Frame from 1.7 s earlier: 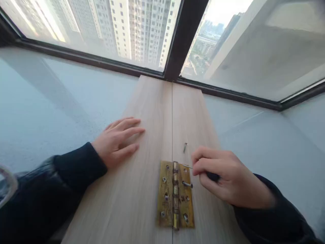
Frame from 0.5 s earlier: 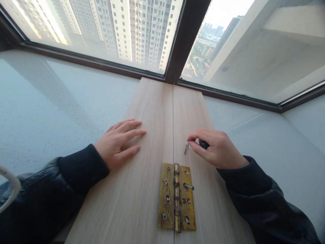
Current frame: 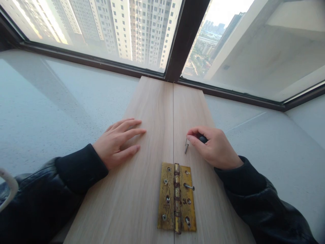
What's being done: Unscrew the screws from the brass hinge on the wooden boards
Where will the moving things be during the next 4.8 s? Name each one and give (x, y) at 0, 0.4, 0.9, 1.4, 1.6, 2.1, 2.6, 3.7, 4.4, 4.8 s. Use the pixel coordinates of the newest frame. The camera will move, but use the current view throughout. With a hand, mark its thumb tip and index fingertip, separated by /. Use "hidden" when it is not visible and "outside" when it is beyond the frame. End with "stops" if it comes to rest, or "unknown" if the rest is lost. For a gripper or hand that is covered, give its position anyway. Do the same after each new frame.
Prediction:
black-handled screwdriver: (203, 139) (201, 140) (199, 143) (203, 142) (214, 162) (205, 184) (208, 189) (211, 166) (194, 139) (198, 138)
metal screw: (189, 187) (189, 187) (189, 187) (189, 187) (189, 187) (187, 186) (188, 186) (188, 170) (180, 147) (183, 145)
right hand: (189, 136)/(188, 138) (188, 137)/(188, 140) (187, 141)/(185, 144) (191, 140)/(187, 141) (190, 169)/(194, 168) (190, 187)/(200, 193) (194, 189)/(192, 195) (192, 170)/(189, 173) (178, 138)/(180, 142) (183, 135)/(183, 141)

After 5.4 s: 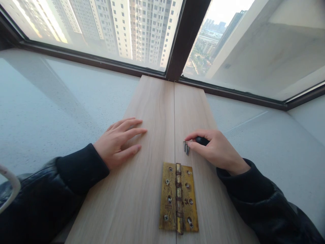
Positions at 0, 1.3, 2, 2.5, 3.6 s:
right hand: (190, 142)/(185, 143) (182, 146)/(181, 144) (186, 142)/(185, 144) stops

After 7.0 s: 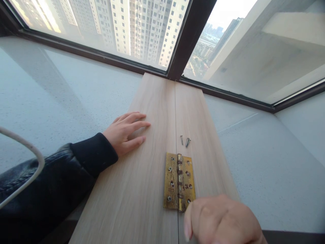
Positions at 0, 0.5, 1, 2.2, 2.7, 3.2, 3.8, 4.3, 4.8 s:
black-handled screwdriver: hidden hidden (249, 239) (251, 230) (249, 227) (243, 232) (234, 232) (246, 236) (260, 242)

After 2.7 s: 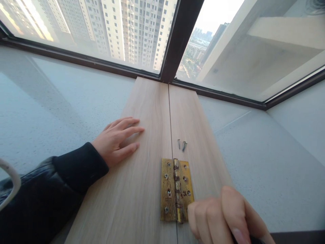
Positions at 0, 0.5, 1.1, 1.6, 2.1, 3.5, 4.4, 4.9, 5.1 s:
black-handled screwdriver: (251, 241) outside outside outside outside hidden (193, 135) (187, 138) (187, 137)
metal screw: hidden hidden (187, 212) (188, 213) (188, 214) hidden (178, 141) stops
right hand: outside outside/(234, 243) outside unknown

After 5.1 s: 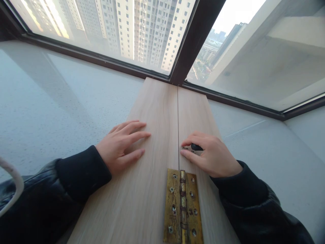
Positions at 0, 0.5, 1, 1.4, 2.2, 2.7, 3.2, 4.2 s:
black-handled screwdriver: (197, 147) (199, 146) (205, 147) (202, 147) (202, 146) (201, 147) (211, 141) (213, 186)
metal screw: (184, 148) (185, 151) (187, 154) (187, 155) (188, 157) (188, 156) stops
metal screw: (188, 149) (190, 157) (189, 155) (190, 157) (190, 159) (192, 160) (191, 156) (191, 156)
metal screw: (174, 176) (174, 176) (174, 176) (174, 176) (174, 176) (174, 176) (174, 176) (171, 184)
right hand: (184, 149)/(182, 149) (188, 146)/(187, 149) (191, 146)/(186, 145) (189, 148)/(187, 151) (186, 148)/(186, 148) (189, 150)/(188, 150) (198, 138)/(196, 139) (220, 177)/(212, 188)

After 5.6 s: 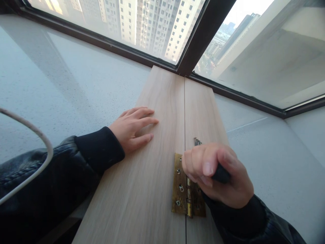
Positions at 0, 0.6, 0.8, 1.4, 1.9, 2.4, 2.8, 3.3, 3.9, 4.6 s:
black-handled screwdriver: (219, 174) (208, 166) (207, 157) (204, 152) (203, 159) (205, 160) (209, 153) (210, 153) (205, 164) (214, 161)
right hand: (227, 155)/(206, 172) (228, 168)/(202, 160) (235, 142)/(200, 155) (226, 137)/(199, 146) (224, 153)/(201, 150) (232, 162)/(208, 156) (240, 135)/(202, 149) (226, 135)/(200, 146) (220, 142)/(197, 158) (243, 150)/(202, 158)

